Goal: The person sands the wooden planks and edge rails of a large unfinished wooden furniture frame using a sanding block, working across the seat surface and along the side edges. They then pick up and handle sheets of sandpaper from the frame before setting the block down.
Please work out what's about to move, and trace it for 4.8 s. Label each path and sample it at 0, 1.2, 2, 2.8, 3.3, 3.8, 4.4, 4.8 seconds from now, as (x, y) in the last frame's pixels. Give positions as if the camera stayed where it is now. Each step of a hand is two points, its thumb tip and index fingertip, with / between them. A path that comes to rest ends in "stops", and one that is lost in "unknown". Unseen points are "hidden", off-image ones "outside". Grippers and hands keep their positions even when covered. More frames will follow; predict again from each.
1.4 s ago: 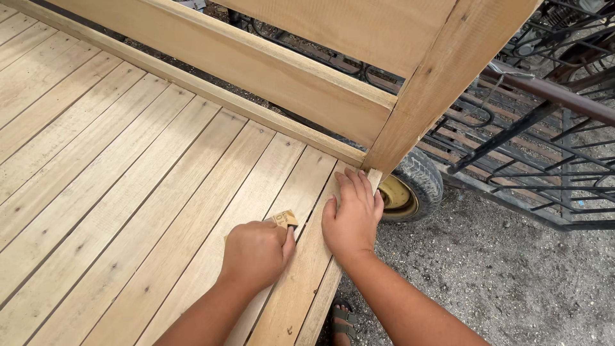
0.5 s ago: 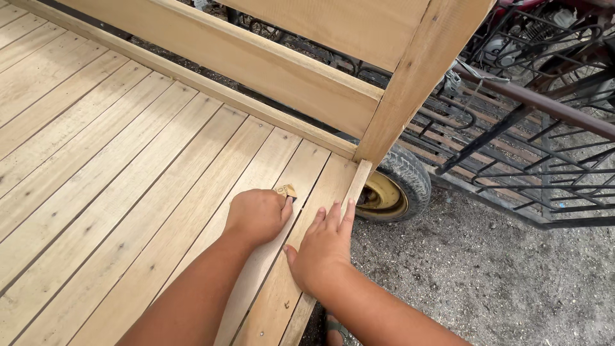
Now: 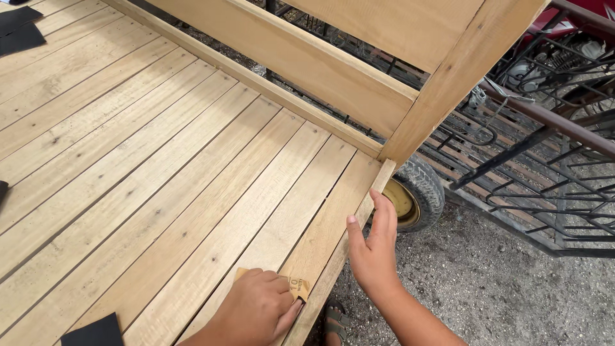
tan-backed sandpaper piece: (286, 285) (289, 247) (245, 306) (255, 292) (286, 253) (326, 187) (308, 215) (270, 271)
left hand: (297, 307)/(280, 311) (314, 276)/(324, 248) (277, 332)/(294, 311) (292, 307)/(304, 283) (307, 276)/(317, 256) (358, 198)/(365, 183) (328, 237)/(338, 220) (295, 290)/(306, 272)
right hand: (346, 212)/(366, 186) (362, 213)/(371, 202) (359, 210)/(370, 199) (357, 212)/(368, 201) (360, 209)/(370, 200) (364, 208)/(371, 197) (361, 210)/(370, 199) (359, 210)/(369, 200)

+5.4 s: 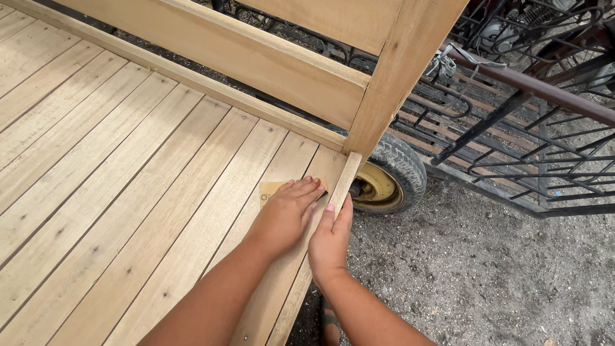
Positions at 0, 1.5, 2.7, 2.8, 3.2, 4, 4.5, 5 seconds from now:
tan-backed sandpaper piece: (283, 193) (254, 209) (230, 190) (243, 147) (181, 289) (198, 262) (208, 214) (200, 154)
left hand: (309, 210)/(318, 191) (277, 227)/(285, 207) (255, 201)/(260, 181) (271, 150)/(274, 135) (214, 293)/(226, 262) (229, 266)/(237, 243) (235, 225)/(238, 205) (230, 156)/(231, 143)
right hand: (331, 206)/(345, 193) (305, 204)/(322, 170) (284, 210)/(303, 173) (284, 210)/(304, 172) (278, 210)/(302, 171) (276, 213)/(305, 171) stops

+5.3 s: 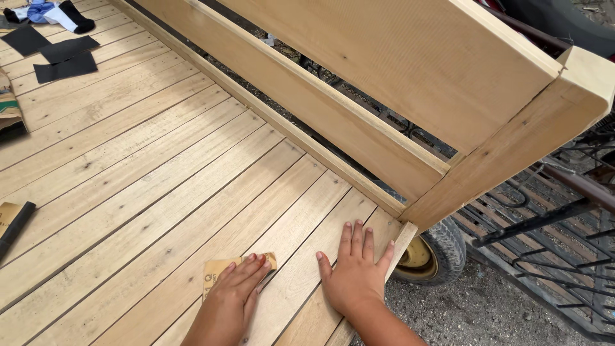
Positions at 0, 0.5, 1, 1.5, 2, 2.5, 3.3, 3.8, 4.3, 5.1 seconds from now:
tan-backed sandpaper piece: (233, 271) (246, 174) (189, 286) (228, 173) (214, 170) (104, 228) (205, 260) (231, 188) (163, 219) (254, 343)
left hand: (257, 288)/(265, 265) (267, 176)/(271, 162) (222, 292)/(222, 266) (253, 177)/(252, 163) (239, 172)/(238, 157) (133, 216)/(127, 200) (235, 263)/(236, 236) (256, 192)/(257, 176) (192, 216)/(191, 196) outside
right hand: (321, 256)/(347, 225) (285, 215)/(297, 184) (280, 211)/(288, 180) (282, 211)/(290, 179) (280, 215)/(288, 181) (281, 215)/(288, 181) (283, 212)/(291, 180) (289, 204)/(293, 179) (318, 253)/(325, 214) (373, 258)/(388, 232)

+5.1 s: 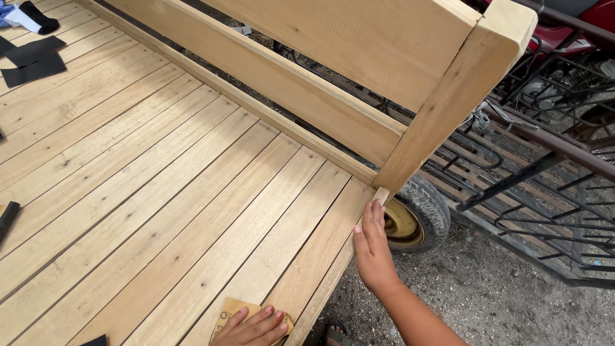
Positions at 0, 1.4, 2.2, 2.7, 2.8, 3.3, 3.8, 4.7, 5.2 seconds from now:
tan-backed sandpaper piece: (250, 318) (291, 287) (352, 217) (328, 288) (316, 319) (144, 339) outside outside outside
long black sanding block with tan paper: (7, 222) (7, 222) (7, 222) (7, 222) (7, 222) (7, 222) (7, 222) outside outside
black sandpaper sheet: (94, 342) (94, 342) (94, 342) (94, 342) (94, 342) (107, 339) outside outside outside
left hand: (277, 342)/(291, 321) (293, 299)/(289, 303) (352, 237)/(339, 219) (321, 322)/(313, 277) (308, 335)/(301, 295) outside outside outside outside
right hand: (355, 229)/(369, 203) (355, 267)/(363, 250) (357, 272)/(357, 259) (340, 245)/(356, 218) (314, 248)/(330, 215) (249, 266)/(273, 224) outside/(165, 289) (187, 243)/(205, 198) (105, 220)/(137, 177)

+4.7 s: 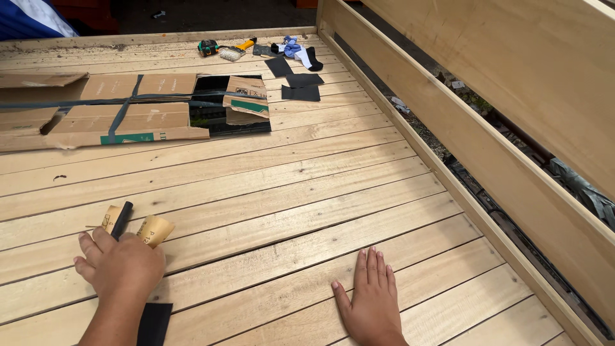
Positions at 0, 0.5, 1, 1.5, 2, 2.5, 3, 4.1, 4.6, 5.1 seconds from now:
tan-backed sandpaper piece: (154, 231) (113, 317) (69, 335) (102, 326) outside outside outside outside outside outside
long black sanding block with tan paper: (115, 222) (105, 234) stops
left hand: (156, 249)/(130, 247) (140, 300)/(103, 265) (97, 324)/(42, 302) (129, 325)/(90, 297) outside/(80, 321) outside/(86, 344) outside outside/(146, 334) (360, 332)/(362, 295) outside
right hand: (335, 281)/(366, 250) (286, 223)/(322, 202) (268, 229)/(302, 205) (341, 229)/(365, 206) outside outside (291, 334)/(324, 292) outside outside outside

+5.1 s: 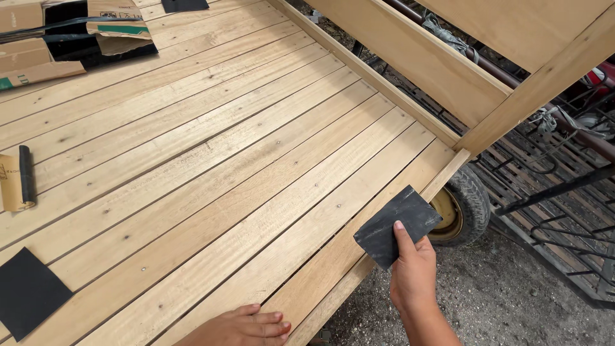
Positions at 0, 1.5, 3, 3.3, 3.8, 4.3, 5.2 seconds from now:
tan-backed sandpaper piece: (397, 227) (358, 246) (238, 322) (248, 327) outside (240, 328) (308, 274)
left hand: outside/(285, 329) (191, 333)/(195, 323) (270, 303)/(255, 291) (278, 311)/(264, 293) (251, 332)/(235, 316) (276, 311)/(260, 293) (329, 286)/(324, 255)
right hand: (402, 225)/(399, 220) (381, 258)/(354, 236) (291, 252)/(287, 222) (293, 256)/(288, 228) (296, 256)/(288, 230) (300, 246)/(288, 228) (369, 197)/(364, 177)

